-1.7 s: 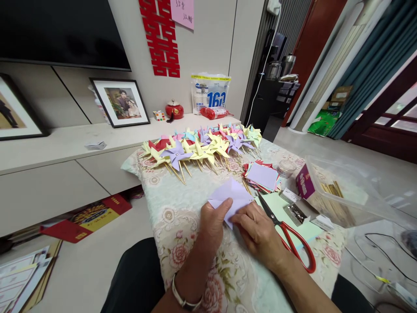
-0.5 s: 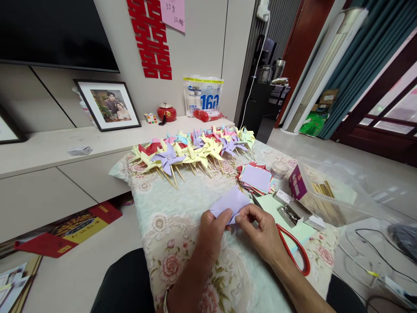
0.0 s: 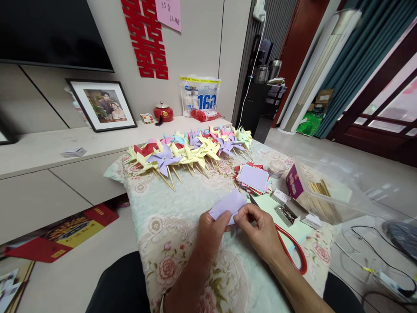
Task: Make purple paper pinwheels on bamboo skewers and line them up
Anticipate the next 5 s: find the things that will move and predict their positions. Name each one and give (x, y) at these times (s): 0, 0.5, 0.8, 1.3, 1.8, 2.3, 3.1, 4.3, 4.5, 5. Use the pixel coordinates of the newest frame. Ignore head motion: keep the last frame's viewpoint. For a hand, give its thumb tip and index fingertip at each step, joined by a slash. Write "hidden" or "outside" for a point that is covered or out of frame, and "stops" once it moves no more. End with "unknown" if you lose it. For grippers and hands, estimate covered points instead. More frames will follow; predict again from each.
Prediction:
purple paper sheet folded into a pinwheel: (229, 207) (230, 207) (231, 208) (231, 208) (229, 212) (235, 220) (237, 216) (229, 214) (225, 211) (222, 211)
left hand: (232, 212)/(231, 222) (234, 213)/(232, 225) (239, 214)/(237, 219) (237, 218)/(238, 219) (231, 215)/(229, 221) (233, 223)/(233, 213) (238, 219)/(235, 203) (230, 214)/(229, 204) (226, 211)/(224, 202) (224, 211)/(222, 203)
right hand: (236, 215)/(240, 225) (237, 214)/(241, 222) (241, 216)/(243, 223) (238, 214)/(243, 222) (247, 207)/(249, 193) (243, 215)/(245, 186) (239, 215)/(248, 186) (240, 211)/(246, 189) (244, 212)/(241, 204) (236, 222)/(225, 224)

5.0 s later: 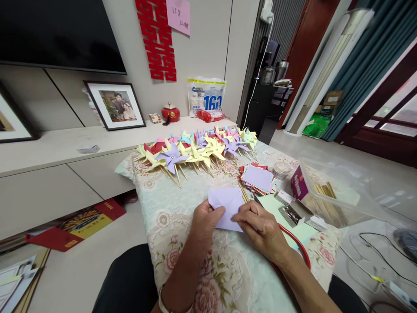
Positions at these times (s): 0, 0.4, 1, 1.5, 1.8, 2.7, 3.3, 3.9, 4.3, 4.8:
purple paper sheet folded into a pinwheel: (227, 208) (229, 206) (233, 208) (232, 210) (233, 210) (236, 215) (244, 229) (244, 227) (244, 215) (239, 216)
left hand: (229, 208)/(227, 200) (231, 211)/(229, 203) (235, 215)/(234, 205) (236, 216)/(236, 207) (237, 217)/(236, 208) (236, 219)/(238, 210) (240, 235)/(244, 228) (244, 231)/(240, 226) (241, 214)/(240, 211) (242, 218)/(237, 217)
right hand: (241, 219)/(230, 221) (239, 221)/(235, 226) (237, 220)/(241, 227) (239, 221)/(243, 227) (240, 221)/(244, 227) (252, 206)/(252, 204) (246, 233)/(238, 198) (249, 230)/(239, 195) (246, 215)/(250, 187) (241, 216)/(245, 190)

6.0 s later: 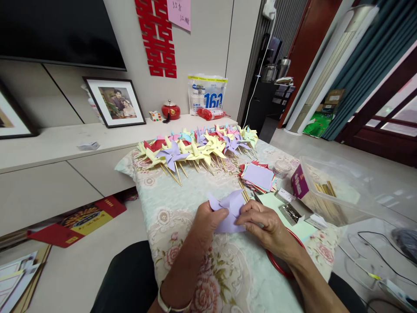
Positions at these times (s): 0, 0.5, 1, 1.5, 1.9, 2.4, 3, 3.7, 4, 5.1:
purple paper sheet folded into a pinwheel: (229, 212) (230, 213) (232, 215) (232, 215) (233, 216) (233, 217) (237, 222) (243, 223) (244, 222) (243, 212)
left hand: (231, 212)/(231, 210) (232, 214)/(231, 213) (236, 217)/(232, 216) (237, 217)/(231, 218) (238, 219)/(232, 219) (235, 219)/(232, 218) (234, 225)/(234, 224) (241, 227)/(239, 223) (241, 226)/(240, 222) (250, 214)/(243, 210)
right hand: (242, 222)/(235, 228) (239, 222)/(242, 229) (242, 221)/(245, 228) (244, 222)/(246, 227) (244, 222)/(246, 228) (242, 222)/(245, 228) (255, 213)/(247, 187) (244, 225)/(240, 190) (247, 225)/(240, 189) (247, 214)/(248, 186)

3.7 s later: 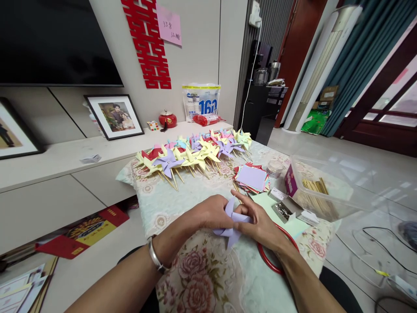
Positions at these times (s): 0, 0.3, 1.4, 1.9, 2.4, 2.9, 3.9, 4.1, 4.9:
purple paper sheet folded into a pinwheel: (233, 223) (234, 222) (234, 212) (229, 215) (221, 215) (220, 215) (223, 219) stops
left hand: (231, 226)/(229, 223) (230, 226)/(230, 222) (239, 214)/(234, 211) (228, 214)/(228, 211) (221, 214)/(221, 211) (221, 215)/(222, 213) (225, 220)/(223, 220) (225, 221)/(223, 221) (228, 223)/(225, 223)
right hand: (234, 225)/(231, 192) (238, 225)/(232, 191) (236, 214)/(239, 187) (237, 210)/(236, 193) (237, 220)/(227, 219) (233, 225)/(228, 229) (232, 219)/(231, 226) (231, 220)/(230, 226) (232, 222)/(233, 229)

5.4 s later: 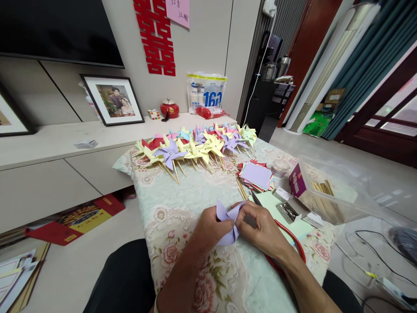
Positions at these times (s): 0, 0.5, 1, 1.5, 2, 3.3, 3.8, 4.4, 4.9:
purple paper sheet folded into a pinwheel: (231, 220) (232, 220) (226, 212) (233, 203) hidden (227, 203) (224, 200) (224, 202) (226, 204)
left hand: (233, 222)/(229, 222) (237, 223)/(229, 223) (228, 212)/(226, 213) (234, 203)/(233, 204) unknown
right hand: (240, 221)/(242, 227) (240, 222)/(242, 227) (269, 202)/(267, 205) (294, 209)/(291, 216) (292, 213)/(288, 217) (293, 208)/(286, 209) (259, 211)/(257, 214) (239, 204)/(242, 210) (238, 204)/(238, 206)

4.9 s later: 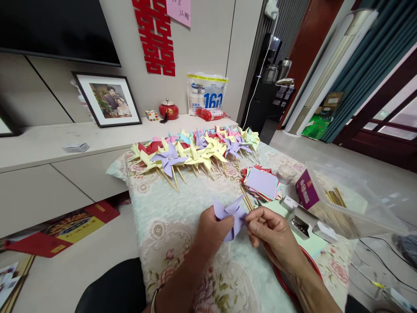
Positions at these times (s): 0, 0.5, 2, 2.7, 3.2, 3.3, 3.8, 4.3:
small metal thumbtack: (245, 221) (270, 272) (239, 212) hidden hidden hidden hidden hidden
left hand: (233, 218)/(232, 217) (230, 215)/(229, 214) (229, 211)/(227, 210) (233, 212)/(228, 214) (233, 214)/(229, 214) stops
right hand: (249, 222)/(248, 223) (257, 225)/(259, 232) (244, 209)/(243, 213) (235, 213)/(234, 222) (234, 212)/(235, 218) (234, 212)/(236, 217) (237, 211)/(237, 219) (238, 211)/(237, 221)

